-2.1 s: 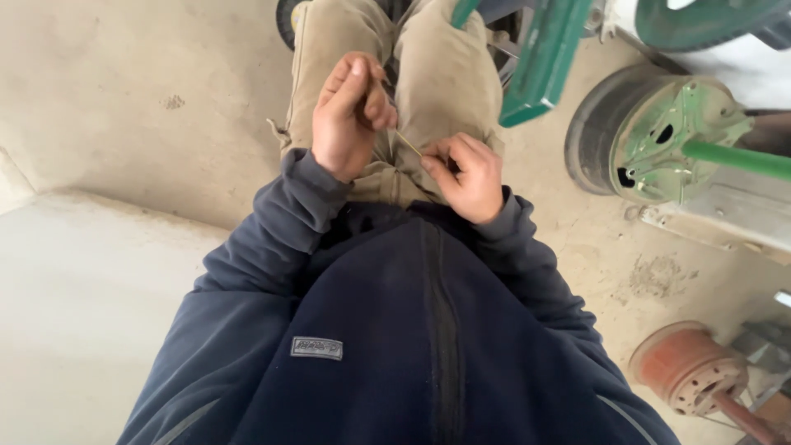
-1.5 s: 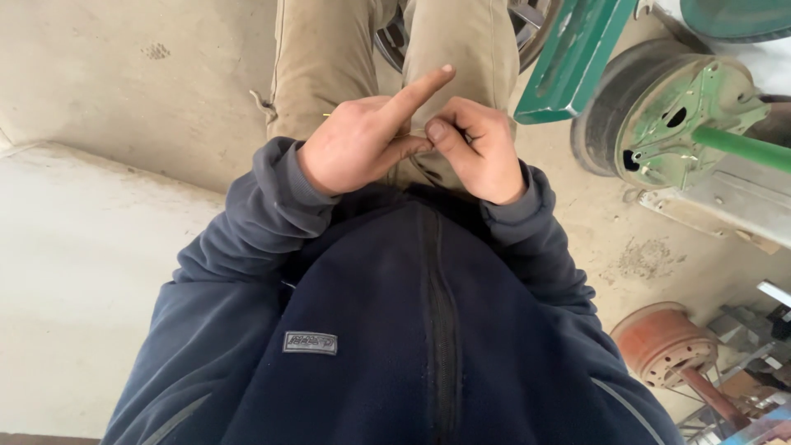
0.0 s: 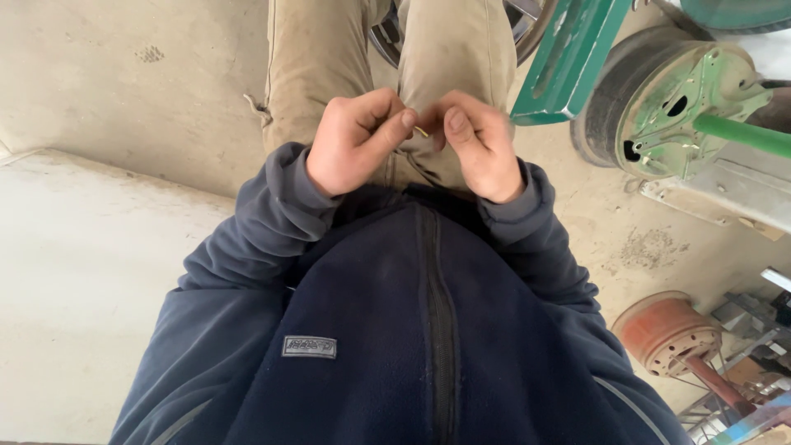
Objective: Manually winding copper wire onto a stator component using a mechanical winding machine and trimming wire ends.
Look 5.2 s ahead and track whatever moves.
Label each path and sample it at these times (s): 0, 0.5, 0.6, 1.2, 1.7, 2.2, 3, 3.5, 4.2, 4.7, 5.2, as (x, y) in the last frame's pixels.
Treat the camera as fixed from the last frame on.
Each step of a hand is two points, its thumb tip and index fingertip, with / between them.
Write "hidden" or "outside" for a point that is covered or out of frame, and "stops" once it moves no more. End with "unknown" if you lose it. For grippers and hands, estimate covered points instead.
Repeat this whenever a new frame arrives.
yellow tie string: (420, 131) (423, 115) (425, 114) (429, 117) (429, 119) (431, 123) (433, 121) (445, 141) (501, 55) (450, 106) (342, 90)
yellow tie string: hidden hidden hidden hidden hidden hidden hidden (453, 127) (511, 52) (466, 107) (466, 66)
left hand: (412, 115)/(399, 133) (409, 114)/(403, 138) (410, 112)/(406, 132) (415, 118)/(412, 134) (416, 122)/(414, 134) (419, 123)/(421, 128) (418, 125)/(419, 117) (420, 166)/(425, 156) (321, 107)/(315, 85) (399, 116)/(391, 113) (277, 52)/(357, 73)
right hand: (445, 116)/(428, 119) (436, 117)/(434, 104) (445, 111)/(429, 106) (455, 110)/(444, 104) (441, 124)/(449, 113) (436, 126)/(437, 122) (442, 126)/(447, 124) (470, 102)/(467, 100) (586, 74)/(583, 78) (530, 113)/(530, 107) (469, 130)/(486, 85)

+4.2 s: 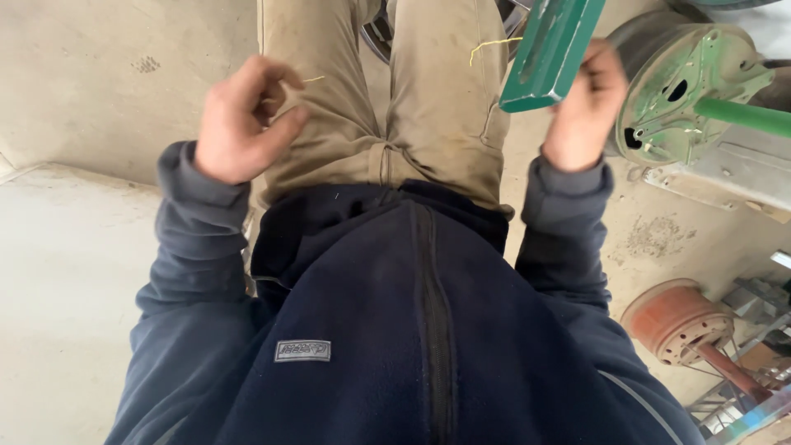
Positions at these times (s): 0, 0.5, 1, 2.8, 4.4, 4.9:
yellow tie string: (484, 46) (434, 100) (319, 91) hidden outside outside
yellow tie string: (494, 42) (451, 101) (458, 60) stops
green winding frame with copper coils: (551, 49) (551, 49) (551, 49) outside outside outside
left hand: (302, 109)/(295, 87) (382, 114)/(374, 112) (248, 56)/(333, 73) outside unknown
right hand: (572, 60)/(570, 65) (517, 104)/(517, 97) (454, 125)/(467, 78) (437, 147)/(442, 149) outside outside

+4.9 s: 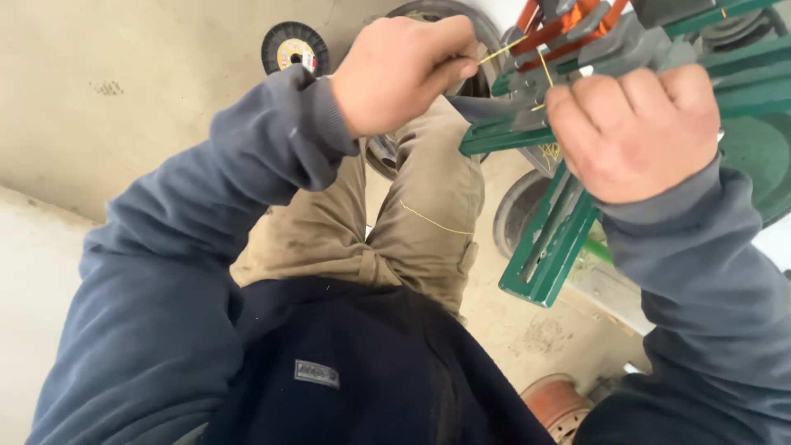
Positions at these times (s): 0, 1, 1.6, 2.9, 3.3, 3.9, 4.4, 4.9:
yellow tie string: (519, 43) (530, 73) (536, 66) (533, 37) (506, 56) (525, 49) (543, 65) (539, 51)
left hand: (474, 69)/(466, 57) (509, 85)/(520, 81) (513, 69)/(525, 60) (501, 40)/(521, 41) (489, 49)/(502, 52) (484, 19)/(482, 11) (521, 67)/(536, 45) (503, 68)/(519, 55)
right hand: (576, 113)/(566, 98) (574, 98)/(567, 74) (551, 92)/(557, 83) (537, 60)/(549, 28) (528, 69)/(544, 60) (565, 120)/(573, 130) (552, 99)/(575, 121) (556, 83)/(578, 59)

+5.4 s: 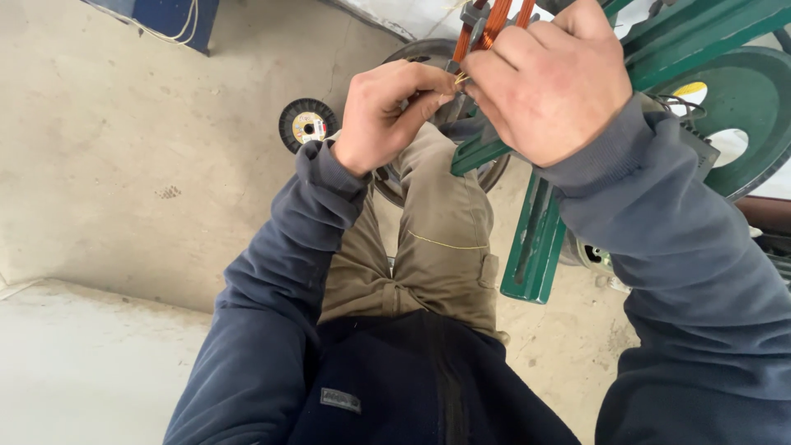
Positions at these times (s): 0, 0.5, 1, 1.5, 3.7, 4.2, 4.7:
yellow tie string: (461, 78) (454, 71) (455, 86) (465, 60) hidden hidden hidden
green winding frame with copper coils: (556, 109) (556, 109) (556, 109) (556, 109) hidden (537, 188) (539, 188)
left hand: (441, 95)/(447, 85) (441, 85)/(442, 74) (441, 99)/(445, 92) (436, 48)/(434, 39) unknown
right hand: (484, 84)/(484, 69) (474, 70)/(481, 62) (477, 84)/(489, 87) (496, 117)/(511, 115) (443, 257)/(450, 253) (438, 257)/(443, 254) (437, 265)/(446, 262)

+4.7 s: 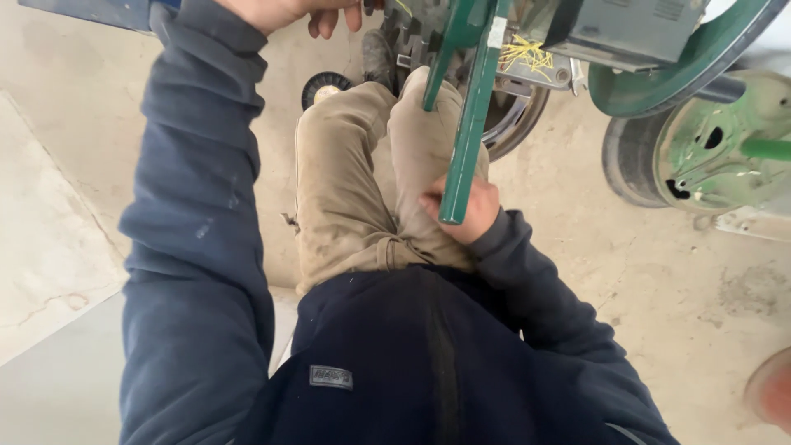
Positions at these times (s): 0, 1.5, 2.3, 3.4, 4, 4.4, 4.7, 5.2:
yellow tie string: hidden outside (353, 7) (351, 24) (341, 1) outside (340, 3) outside
green winding frame with copper coils: (476, 68) (426, 27) stops
left hand: outside/(355, 13) (342, 72)/(330, 59) (389, 42)/(388, 19) (364, 47)/(367, 38) (365, 24)/(354, 21) (346, 13)/(339, 7) (359, 19)/(347, 15) outside
right hand: (423, 199)/(433, 194) (418, 13)/(430, 22) (369, 35)/(378, 24) (399, 10)/(377, 6) (377, 14)/(369, 3) outside (366, 5)/outside (463, 29)/(454, 23)

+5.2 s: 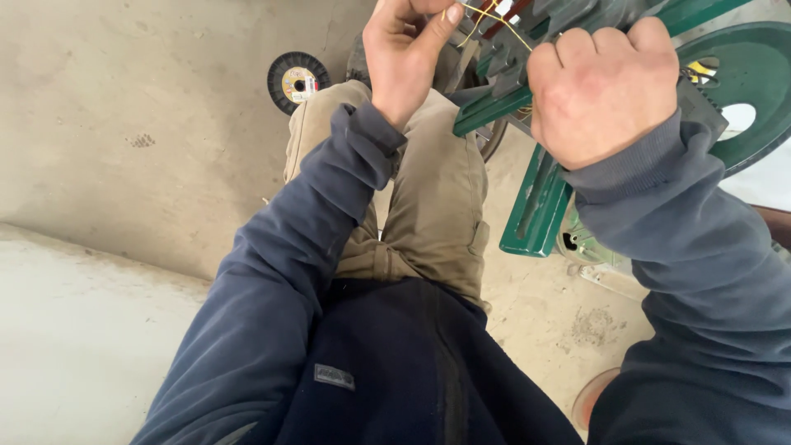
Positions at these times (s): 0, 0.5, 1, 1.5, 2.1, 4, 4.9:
yellow tie string: (504, 22) (510, 26) (508, 39) (494, 45) (478, 28) hidden hidden
green winding frame with copper coils: (562, 87) (562, 87) (562, 87) (562, 87) (562, 87) (569, 110) (458, 91)
left hand: (455, 12)/(447, 11) (475, 72)/(483, 64) (499, 59)/(500, 41) (480, 56)/(483, 49) (467, 36)/(465, 29) (512, 49)/(508, 26) (408, 42)/outside
right hand: (570, 94)/(572, 88) (570, 70)/(579, 76) (523, 76)/(541, 79) (523, 64)/(523, 37) (507, 49)/(517, 52) (551, 198)/(559, 197) (629, 119)/(645, 114)

